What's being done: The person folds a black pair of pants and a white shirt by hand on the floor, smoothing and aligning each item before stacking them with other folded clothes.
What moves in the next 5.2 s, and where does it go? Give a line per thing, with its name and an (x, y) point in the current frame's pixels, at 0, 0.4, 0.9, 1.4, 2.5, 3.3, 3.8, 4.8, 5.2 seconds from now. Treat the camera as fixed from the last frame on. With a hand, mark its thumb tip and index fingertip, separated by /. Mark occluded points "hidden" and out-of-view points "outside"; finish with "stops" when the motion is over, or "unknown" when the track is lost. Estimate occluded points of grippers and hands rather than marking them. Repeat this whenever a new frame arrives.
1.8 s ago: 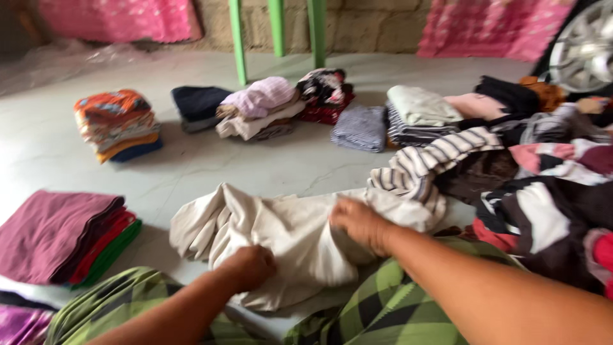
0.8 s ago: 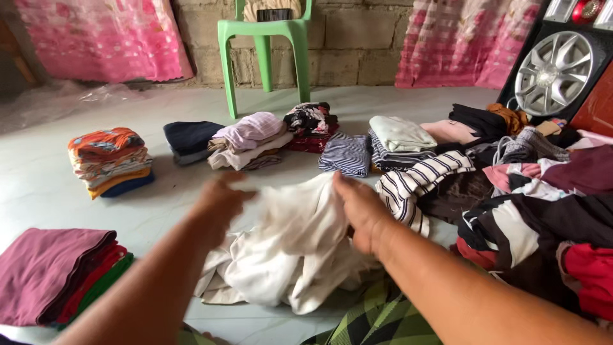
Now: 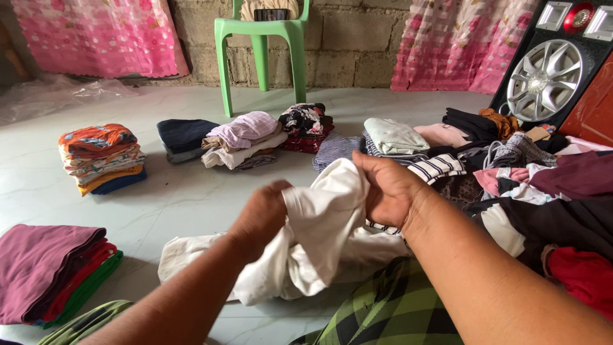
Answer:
white shirt: (306, 235) (292, 241) (293, 235) (307, 231) (306, 251) (283, 246) (300, 247) (305, 248) (310, 251)
left hand: (296, 201)/(305, 197) (280, 151)/(281, 157) (259, 163)/(256, 152) (258, 164)/(264, 176) (304, 190)/(308, 196) (262, 133)/(284, 139) (279, 170)/(269, 173) (276, 144)/(295, 158) (306, 187)/(295, 199)
right hand: (353, 153)/(337, 167) (307, 195)/(334, 165) (355, 183)/(334, 188) (370, 174)/(363, 174) (345, 159)/(324, 170) (312, 207)/(320, 210) (357, 159)/(343, 167) (325, 200)/(324, 191) (340, 170)/(337, 174)

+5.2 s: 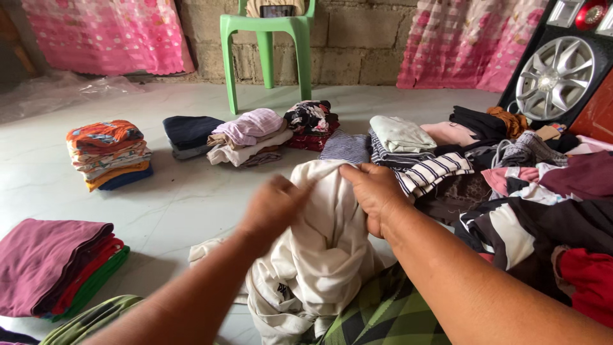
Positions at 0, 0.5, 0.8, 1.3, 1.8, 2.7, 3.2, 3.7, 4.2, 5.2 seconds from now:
white shirt: (311, 249) (318, 245) (318, 255) (309, 246) (296, 252) (306, 249) (299, 253) (296, 252) (296, 259) (309, 252)
left hand: (307, 184)/(296, 196) (300, 196)/(296, 206) (324, 221)/(312, 227) (302, 188)/(284, 194) (277, 147)/(286, 163) (274, 169)/(280, 185) (264, 152)/(282, 165) (237, 164)/(257, 174) (262, 160)/(281, 173) (305, 192)/(304, 192)
right hand: (342, 168)/(339, 171) (357, 159)/(358, 162) (341, 169)/(342, 174) (341, 173)/(347, 170) (317, 212)/(318, 210) (350, 174)/(347, 175) (321, 205)/(321, 197) (346, 230)/(343, 223) (316, 222)/(327, 203) (343, 172)/(337, 186)

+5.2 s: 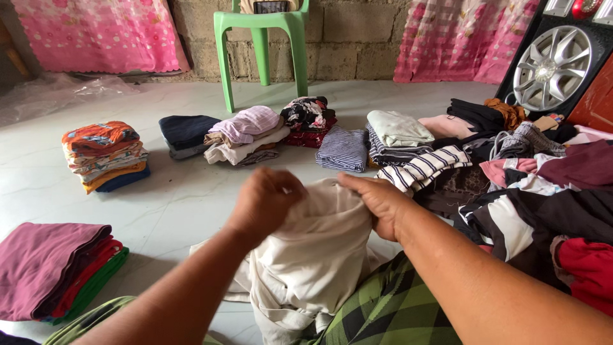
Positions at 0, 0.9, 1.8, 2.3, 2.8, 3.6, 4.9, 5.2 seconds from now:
white shirt: (308, 251) (296, 251) (311, 251) (310, 244) (304, 255) (308, 255) (307, 257) (310, 263)
left hand: (303, 192)/(302, 192) (236, 161)/(249, 168) (306, 193)/(302, 185) (276, 166)/(276, 165) (277, 159)/(288, 163) (289, 172)/(288, 166) (296, 161)/(291, 161) (321, 194)/(320, 200)
right hand: (341, 171)/(336, 186) (353, 201)/(362, 191) (347, 165)/(325, 177) (355, 179)/(347, 189) (317, 211)/(320, 212) (349, 175)/(346, 175) (324, 188)/(326, 192) (333, 179)/(334, 182)

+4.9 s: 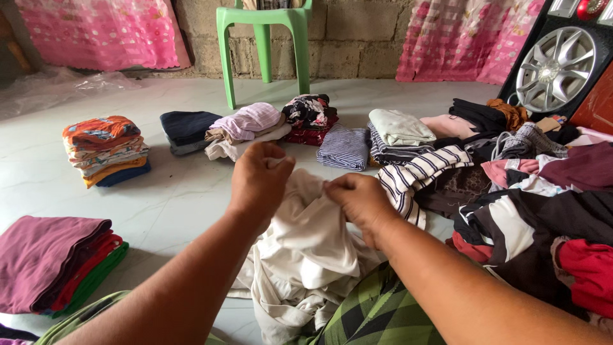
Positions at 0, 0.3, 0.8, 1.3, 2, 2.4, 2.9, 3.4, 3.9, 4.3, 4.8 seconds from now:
left hand: (293, 158)/(288, 159) (319, 192)/(317, 197) (305, 182)/(309, 185) (271, 154)/(272, 155) (309, 209)/(300, 204) (272, 173)/(291, 177) (282, 183)/(304, 192) (316, 202)/(311, 197) (285, 164)/(289, 170) (249, 165)/(255, 163) (255, 167)/(263, 171)
right hand: (322, 185)/(324, 190) (331, 177)/(332, 180) (330, 191)/(326, 184) (339, 194)/(342, 192) (341, 172)/(326, 178) (335, 183)/(341, 183) (338, 192)/(330, 198) (343, 169)/(336, 175) (325, 200)/(317, 192) (356, 194)/(353, 189) (352, 182)/(361, 176)

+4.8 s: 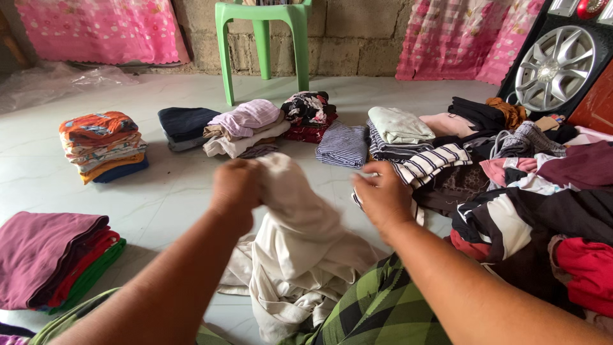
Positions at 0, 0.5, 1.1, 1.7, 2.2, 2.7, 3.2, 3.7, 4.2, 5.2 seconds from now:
white shirt: (295, 249) (303, 258) (303, 256) (304, 255) (303, 263) (306, 262) (297, 260) (299, 260) (304, 259) (297, 244)
left hand: (254, 165)/(262, 169) (283, 179)/(302, 179) (272, 177)/(274, 166) (279, 176)/(279, 183) (284, 172)/(292, 186) (305, 183)/(309, 205) (268, 168)/(282, 180) (279, 165)/(282, 184) (316, 196)/(315, 191) (234, 156)/(243, 156)
right hand: (352, 180)/(361, 174) (323, 200)/(325, 209) (339, 182)/(338, 183) (348, 185)/(348, 184) (317, 194)/(333, 193) (339, 191)/(339, 188) (311, 214)/(310, 207) (330, 198)/(328, 200) (326, 169)/(318, 175) (331, 219)/(331, 212)

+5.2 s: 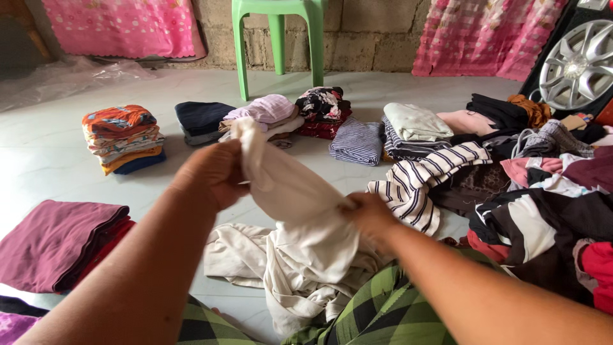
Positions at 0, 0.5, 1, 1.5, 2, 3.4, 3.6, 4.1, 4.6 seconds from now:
white shirt: (305, 235) (309, 249) (316, 252) (316, 250) (316, 248) (323, 247) (326, 250) (284, 247) (302, 239)
left hand: (243, 146)/(252, 146) (278, 165)/(281, 164) (322, 179)/(320, 186) (291, 166)/(310, 177) (301, 167)/(304, 177) (286, 159)/(298, 157) (289, 246)/(295, 239) (209, 197)/(205, 203) (219, 215)/(211, 200)
right hand: (338, 211)/(338, 204) (346, 182)/(346, 176) (343, 164)/(333, 173) (344, 181)/(338, 187) (344, 172)/(338, 171) (387, 150)/(388, 152) (408, 155)/(429, 138) (341, 213)/(343, 211) (386, 177)/(389, 161)

